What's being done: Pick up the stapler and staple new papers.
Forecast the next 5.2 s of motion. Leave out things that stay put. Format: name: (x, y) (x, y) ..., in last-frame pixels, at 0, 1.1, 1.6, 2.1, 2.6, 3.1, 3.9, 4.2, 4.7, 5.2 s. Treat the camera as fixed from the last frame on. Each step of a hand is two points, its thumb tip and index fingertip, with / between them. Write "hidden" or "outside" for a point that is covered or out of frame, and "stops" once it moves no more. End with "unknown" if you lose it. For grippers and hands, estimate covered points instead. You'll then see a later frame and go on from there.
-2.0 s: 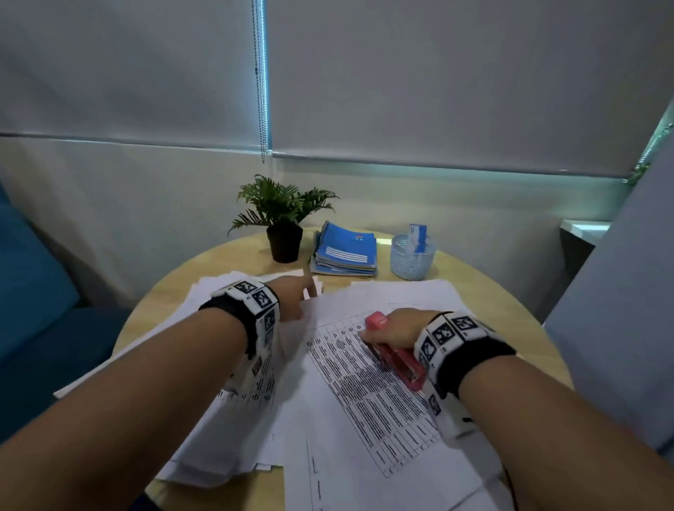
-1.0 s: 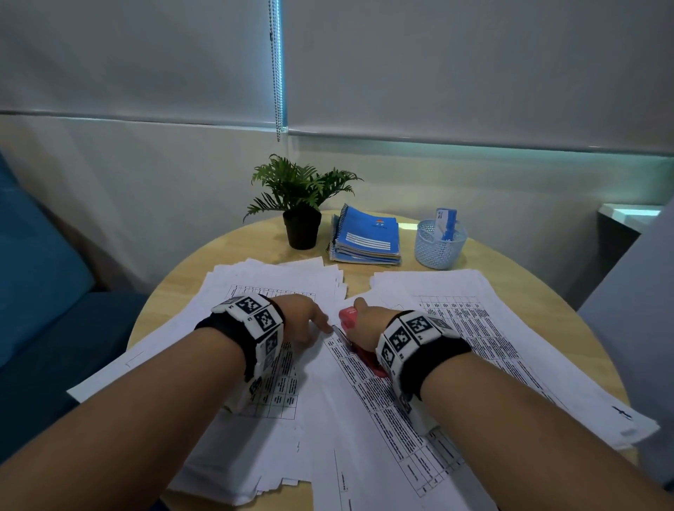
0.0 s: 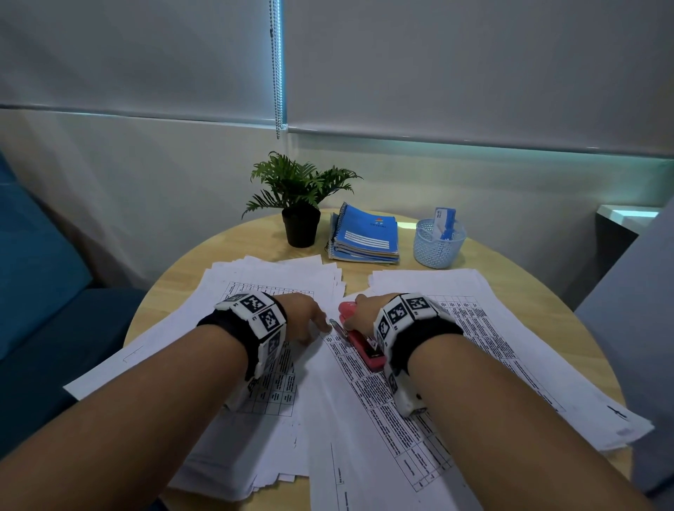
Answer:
red stapler: (361, 338) (452, 340) (464, 327) stops
set of printed sheets with a dense table: (392, 406) (392, 406) (403, 396) (388, 399) (392, 392) (393, 391) (393, 395) (399, 398) stops
left hand: (306, 337)/(329, 327) (326, 329)/(322, 301) (331, 303)/(328, 290) (331, 301)/(336, 290) (331, 286)/(329, 293) (329, 290)/(326, 296) (322, 326)/(329, 298) (317, 334)/(331, 317) (325, 342)/(320, 315) (289, 321)/(288, 307)
right hand: (345, 339)/(353, 319) (431, 324)/(445, 324) (362, 303)/(367, 312) (336, 309)/(343, 316) (341, 289)/(343, 298) (343, 303)/(343, 302) (369, 286)/(369, 280) (442, 279)/(437, 281) (670, 340)/(666, 350) outside

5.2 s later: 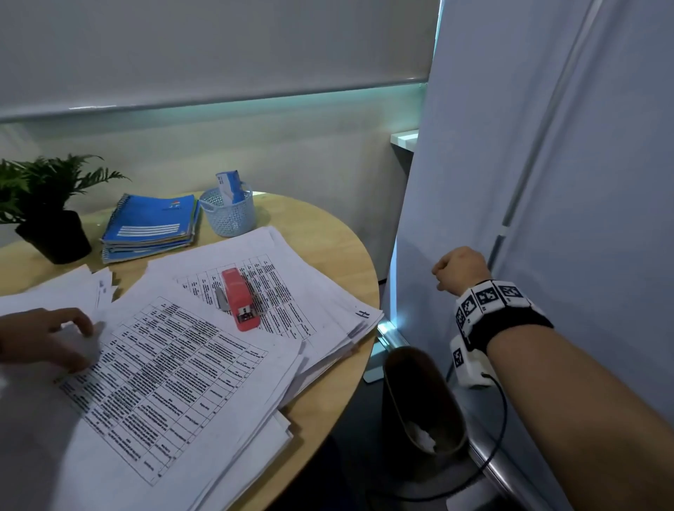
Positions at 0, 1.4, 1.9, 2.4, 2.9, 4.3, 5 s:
red stapler: (239, 298) (209, 288) (133, 326) (128, 329) (105, 325) (159, 322) (202, 291)
set of printed sheets with a dense table: (163, 381) (163, 381) (163, 381) (163, 381) (163, 381) (163, 381) (180, 388)
left hand: (84, 350)/(80, 336) (86, 360)/(116, 323) (76, 357)/(111, 319) (84, 356)/(121, 320) (82, 356)/(121, 323) (82, 351)/(120, 322) (103, 335)/(102, 306)
right hand: (445, 276)/(434, 274) (200, 271)/(210, 271) (132, 315)/(144, 296) (136, 317)/(144, 299) (135, 321)/(140, 298) (171, 325)/(181, 299) (215, 275)/(238, 255)

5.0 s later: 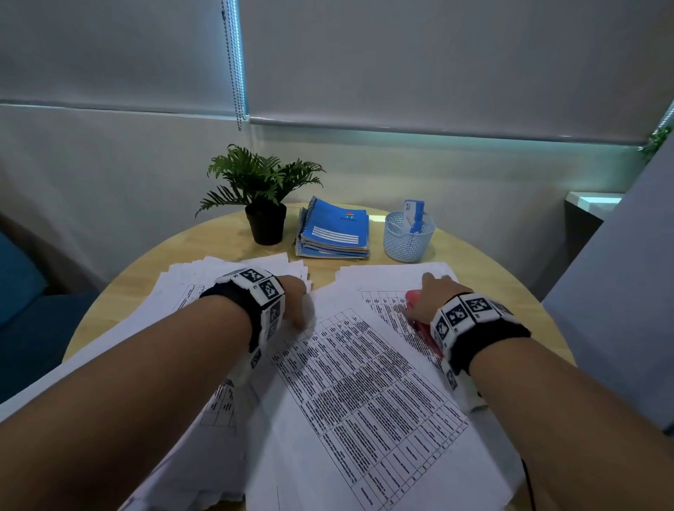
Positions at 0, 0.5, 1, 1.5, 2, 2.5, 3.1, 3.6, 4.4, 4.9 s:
set of printed sheets with a dense table: (369, 402) (346, 401) (329, 395) (334, 392) (329, 394) (333, 395) (336, 396) (338, 383) hidden hidden
left hand: (306, 324)/(302, 296) (307, 279)/(298, 283) (296, 276)/(297, 270) (307, 270)/(296, 275) (309, 267)/(298, 274) (311, 263)/(301, 272) (312, 266)/(290, 275) (297, 278)/(286, 274) unknown
right hand: (406, 300)/(424, 286) (323, 290)/(339, 297) (311, 290)/(315, 296) (316, 276)/(319, 279) (307, 275)/(321, 294) (317, 284)/(321, 286) (315, 274)/(320, 281) (338, 269)/(342, 269) (628, 362)/(620, 368) outside/(657, 393)

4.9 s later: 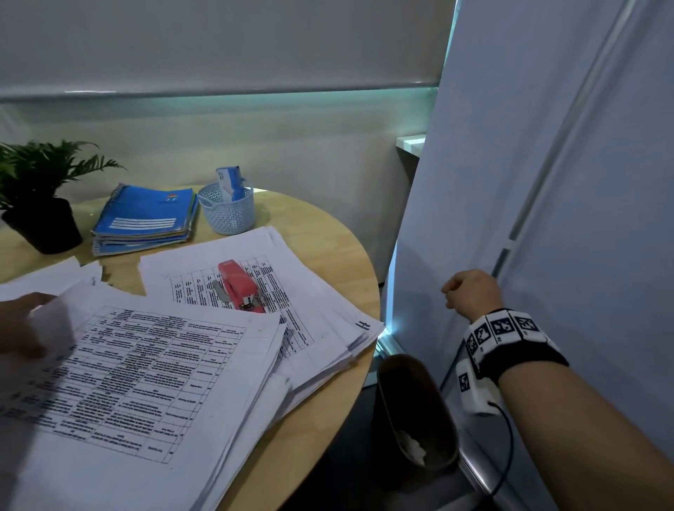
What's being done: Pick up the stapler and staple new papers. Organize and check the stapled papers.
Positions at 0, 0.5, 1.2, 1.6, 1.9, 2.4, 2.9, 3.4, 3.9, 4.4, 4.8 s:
set of printed sheets with a dense table: hidden (137, 371) (37, 295) outside (19, 218) outside (19, 223) (31, 265) (53, 268) (26, 266) (24, 259)
right hand: (457, 294)/(443, 293) (445, 276)/(436, 275) (69, 214)/(96, 189) (48, 105)/(64, 90) (65, 158)/(115, 143) (72, 145)/(142, 47) (117, 163)/(129, 158) (141, 206)/(155, 202) (167, 220)/(180, 203) (147, 207)/(164, 194) (137, 199)/(157, 185)

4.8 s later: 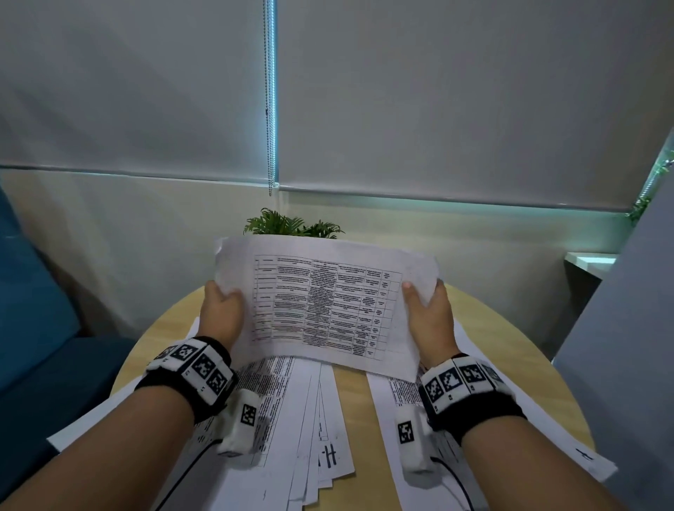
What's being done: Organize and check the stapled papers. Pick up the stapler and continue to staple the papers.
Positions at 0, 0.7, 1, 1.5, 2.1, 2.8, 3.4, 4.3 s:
red stapler: hidden hidden hidden (436, 355) (427, 288) (409, 295) (405, 290) (427, 337)
set of printed sheets with a dense table: (323, 306) (327, 378) (329, 383) (328, 386) (330, 385) (324, 387) (324, 399) (350, 286)
left hand: (233, 292)/(231, 285) (343, 290)/(348, 274) (346, 304)/(358, 299) (343, 307)/(355, 309) (349, 301)/(357, 300) (358, 300)/(366, 301) (356, 321)/(359, 307) (293, 219)/(291, 221)
right hand: (406, 282)/(413, 273) (375, 320)/(380, 314) (385, 321)/(397, 318) (427, 356)/(438, 352) (406, 275)/(435, 286) (417, 270)/(408, 290) (410, 266)/(401, 284) (398, 286)/(384, 298)

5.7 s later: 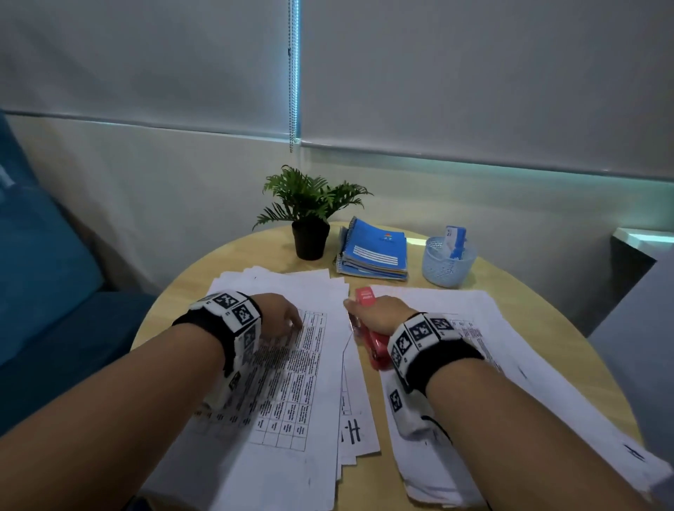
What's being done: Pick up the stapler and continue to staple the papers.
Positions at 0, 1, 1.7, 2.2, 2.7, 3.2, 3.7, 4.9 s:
red stapler: (372, 328) (374, 336) (371, 324) (457, 339) (407, 370) (355, 363) (349, 359) (357, 356)
set of printed sheets with a table: (263, 381) (260, 366) (282, 319) (392, 381) (380, 428) (377, 438) stops
left hand: (285, 321)/(301, 325) (274, 270)/(273, 265) (280, 160)/(294, 164) (294, 267)/(306, 246) (312, 344)/(322, 323) (305, 356)/(319, 340) (304, 356)/(323, 342) (306, 351)/(327, 341)
right hand: (337, 297)/(353, 327) (342, 317)/(370, 331) (351, 289)/(344, 306) (414, 298)/(416, 317) (371, 338)/(396, 355) (338, 342)/(350, 343) (343, 340)/(357, 318) (348, 345)/(358, 335)

